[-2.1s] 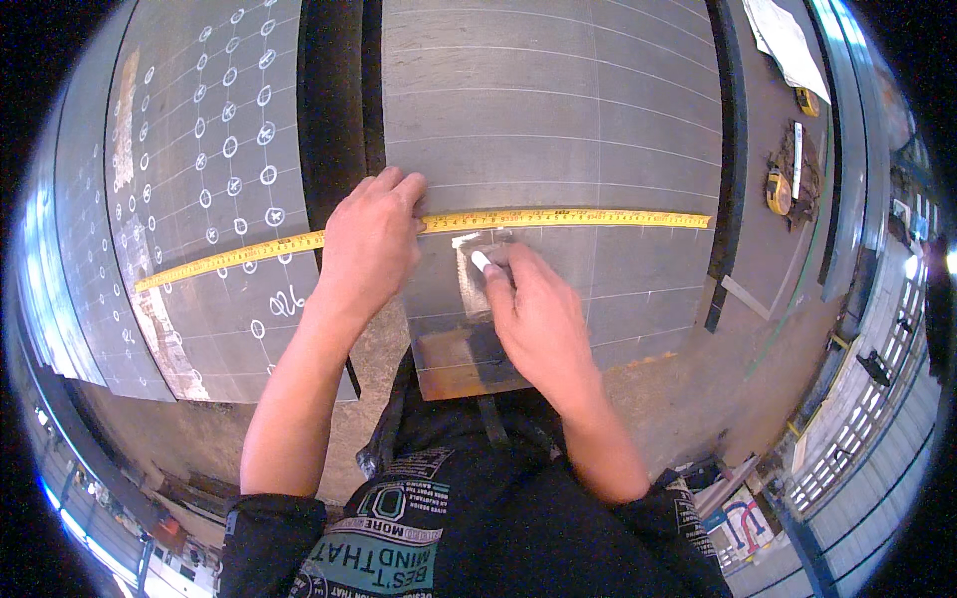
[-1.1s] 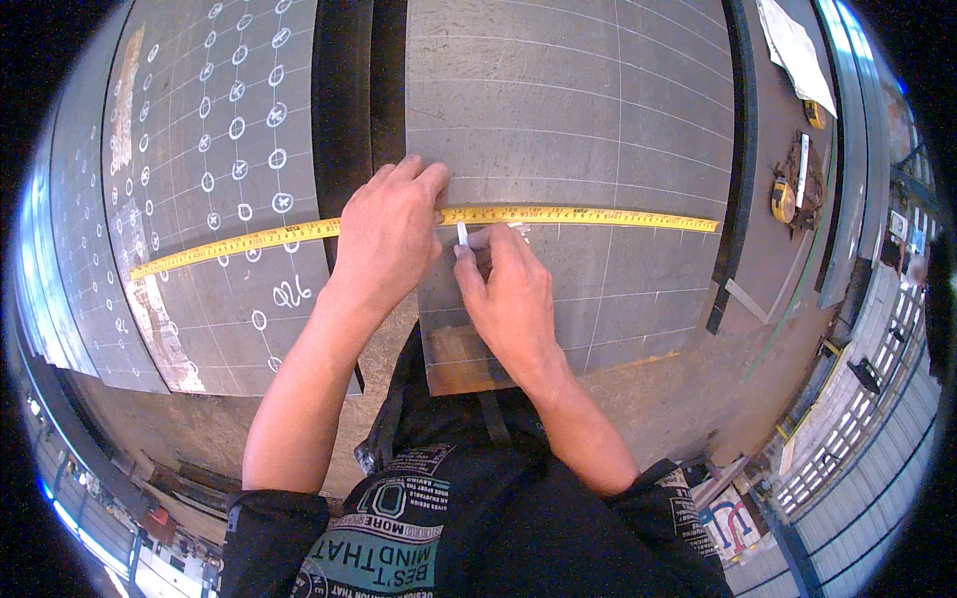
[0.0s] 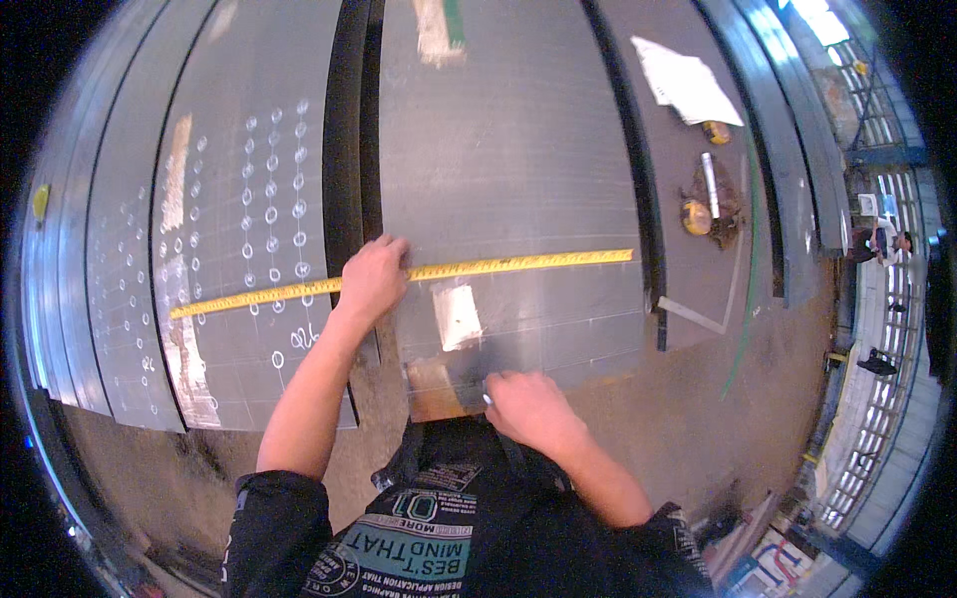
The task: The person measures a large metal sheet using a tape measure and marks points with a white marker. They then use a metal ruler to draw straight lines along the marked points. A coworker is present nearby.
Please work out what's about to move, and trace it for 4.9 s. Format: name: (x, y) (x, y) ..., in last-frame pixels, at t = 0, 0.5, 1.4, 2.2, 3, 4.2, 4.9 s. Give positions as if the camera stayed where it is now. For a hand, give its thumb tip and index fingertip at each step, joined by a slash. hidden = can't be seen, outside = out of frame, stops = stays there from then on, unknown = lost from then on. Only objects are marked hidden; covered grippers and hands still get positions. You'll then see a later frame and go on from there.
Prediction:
long yellow ruler: (416, 274) (695, 461) (780, 371) (800, 292) (846, 292) stops
white chalk marker stick: (487, 399) (564, 435) (613, 456) (674, 449) hidden (846, 293) (838, 230)
left hand: (393, 265)/(396, 255) (475, 342)/(471, 336) (709, 334)/(710, 326) (739, 252)/(742, 238) (769, 323)/(765, 312) (831, 288)/(828, 283) (839, 249)/(836, 246)
right hand: (494, 407)/(503, 397) (606, 482)/(611, 479) (610, 458)/(609, 459) (678, 444)/(673, 447) (722, 409)/(715, 413) (848, 292)/(845, 289) (837, 231)/(838, 228)

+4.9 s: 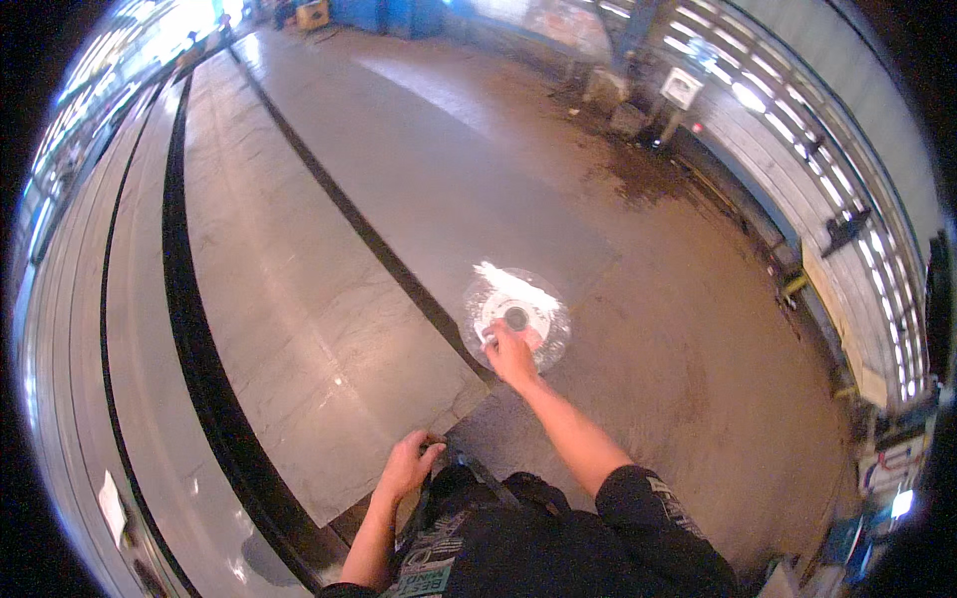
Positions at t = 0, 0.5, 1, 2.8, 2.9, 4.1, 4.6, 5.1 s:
white chalk marker stick: (489, 341) (477, 343) (465, 346) hidden hidden hidden hidden hidden
left hand: (440, 448)/(436, 441) (403, 470)/(397, 470) (494, 500)/(488, 503) (519, 524)/(525, 528) (520, 522)/(527, 525) (517, 525)/(523, 528) (539, 510)/(542, 516) (530, 509)/(535, 509)
right hand: (487, 347)/(491, 333) (494, 347)/(469, 315) (475, 365)/(450, 328) (484, 370)/(461, 329) (484, 374)/(459, 336) (467, 366)/(442, 332) (458, 360)/(434, 317) (459, 338)/(447, 303)

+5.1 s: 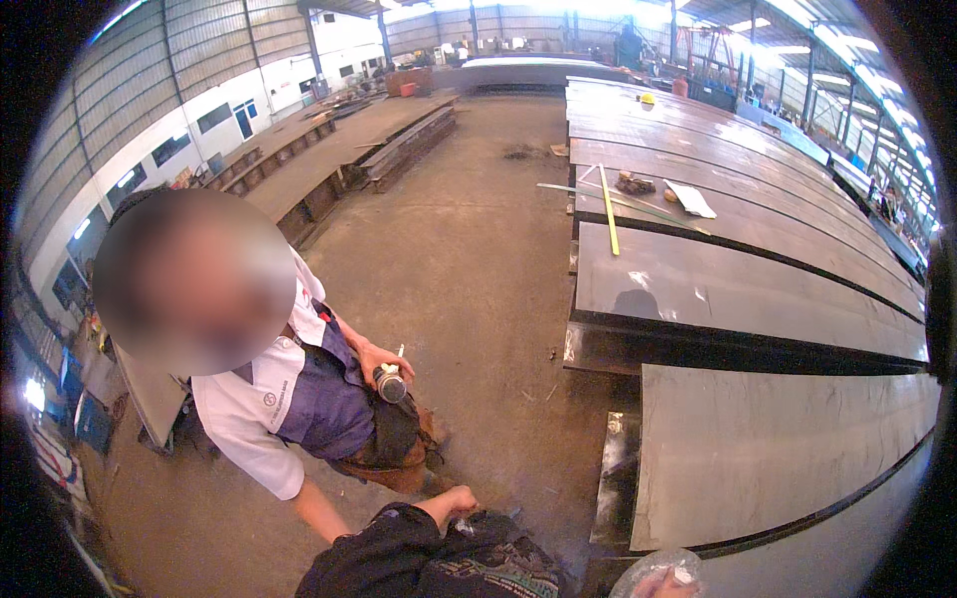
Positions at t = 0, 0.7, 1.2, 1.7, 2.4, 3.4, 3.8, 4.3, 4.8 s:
left hand: (474, 508)/(468, 509) (468, 495)/(464, 495) (490, 491)/(484, 494) (484, 485)/(479, 483) (481, 481)/(473, 477) outside (604, 500)/(601, 493) (450, 523)/(441, 529) (467, 512)/(458, 513)
right hand: (667, 577)/(693, 584) (644, 553)/(692, 557) (651, 557)/(689, 565) (655, 552)/(694, 553) (658, 545)/(695, 553) (659, 555)/(697, 558) (649, 555)/(689, 555) (652, 559)/(686, 564) (647, 569)/(690, 567)

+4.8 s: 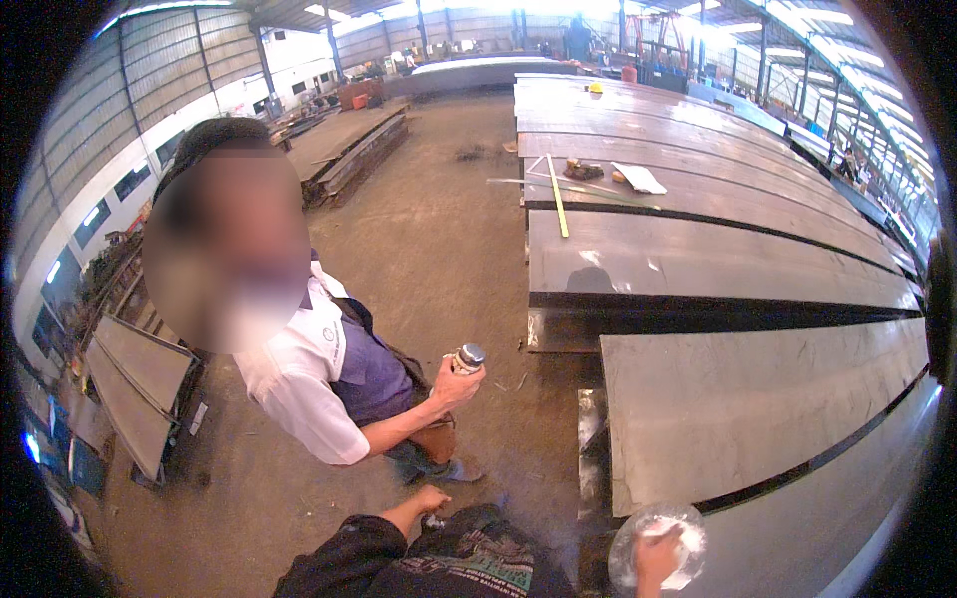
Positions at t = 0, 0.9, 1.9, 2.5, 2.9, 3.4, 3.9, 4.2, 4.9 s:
white chalk marker stick: hidden (666, 542) (526, 553) outside outside outside (385, 587) (356, 581) (364, 571)
left hand: (452, 501)/(443, 505) (421, 515)/(417, 513) (379, 556)/(378, 553) (374, 584)/(373, 585) outside outside (368, 583)/(374, 580) (341, 567)/(346, 567) (345, 559)/(349, 557)
right hand: (641, 535)/(685, 527) (656, 548)/(676, 537) (514, 570)/(525, 566) outside outside outside outside/(405, 595) (359, 595)/(366, 581) (368, 583)/(375, 570)

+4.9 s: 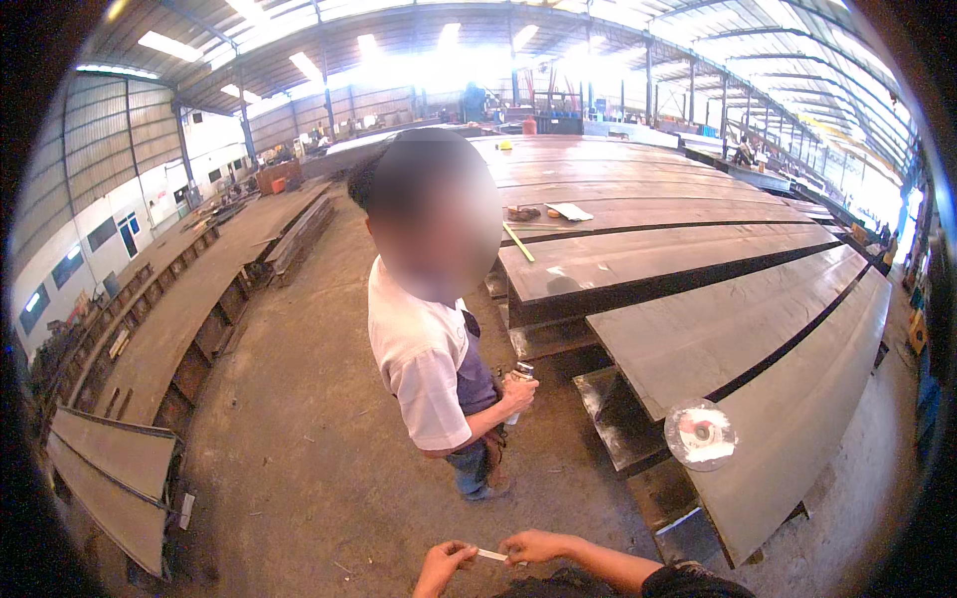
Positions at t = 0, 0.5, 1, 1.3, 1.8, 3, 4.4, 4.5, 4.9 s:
white chalk marker stick: (493, 556) (587, 462) (748, 398) (614, 498) (550, 507) (361, 447) (397, 424) (382, 416) (406, 286)
left hand: (474, 549)/(473, 552) (503, 508)/(507, 511) (490, 561)/(486, 568) (479, 579)/(478, 587) (496, 548)/(464, 521) (298, 523)/(281, 518) (308, 343)/(310, 344) (312, 335)/(315, 336) (333, 296)/(334, 299)
right hand: (503, 564)/(500, 554) (607, 475)/(597, 465) (749, 400)/(735, 388) (636, 492)/(622, 492) (563, 518)/(557, 502) (350, 452)/(368, 448) (390, 421)/(393, 432) (379, 412)/(377, 422) (403, 284)/(405, 294)

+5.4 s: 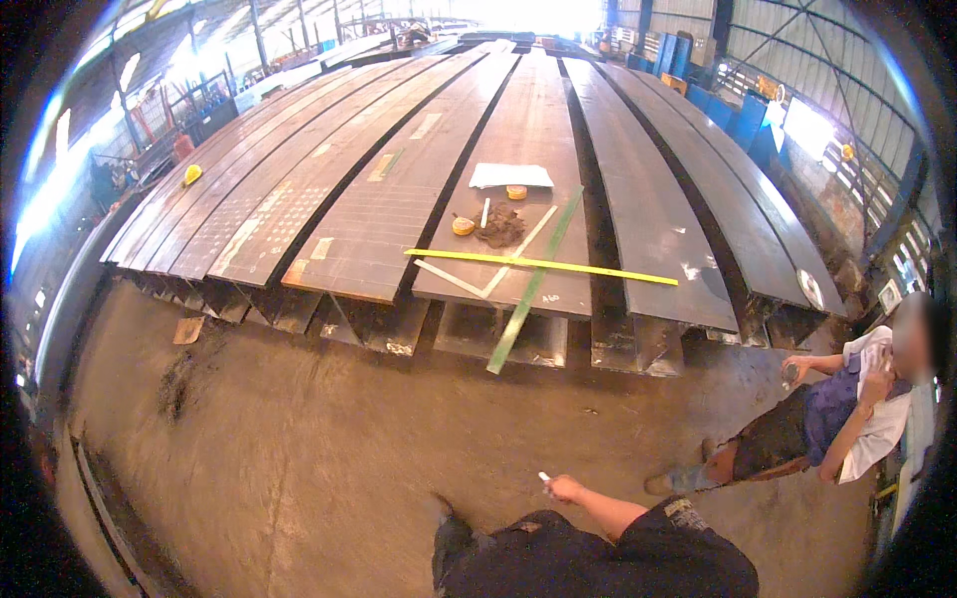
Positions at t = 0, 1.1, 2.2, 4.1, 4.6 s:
long yellow ruler: (541, 265) (524, 278) (410, 248) (430, 204) (406, 190)
white chalk marker stick: (546, 478) (502, 273) (390, 254) (404, 291) (470, 214)
left hand: (428, 584)/(428, 581) (343, 313)/(346, 314) (334, 240)/(340, 241) (379, 216)/(385, 215) (380, 201)/(381, 199)
right hand: (540, 487)/(540, 490) (505, 278)/(508, 274) (392, 260)/(399, 261) (394, 292)/(403, 300) (462, 216)/(468, 214)

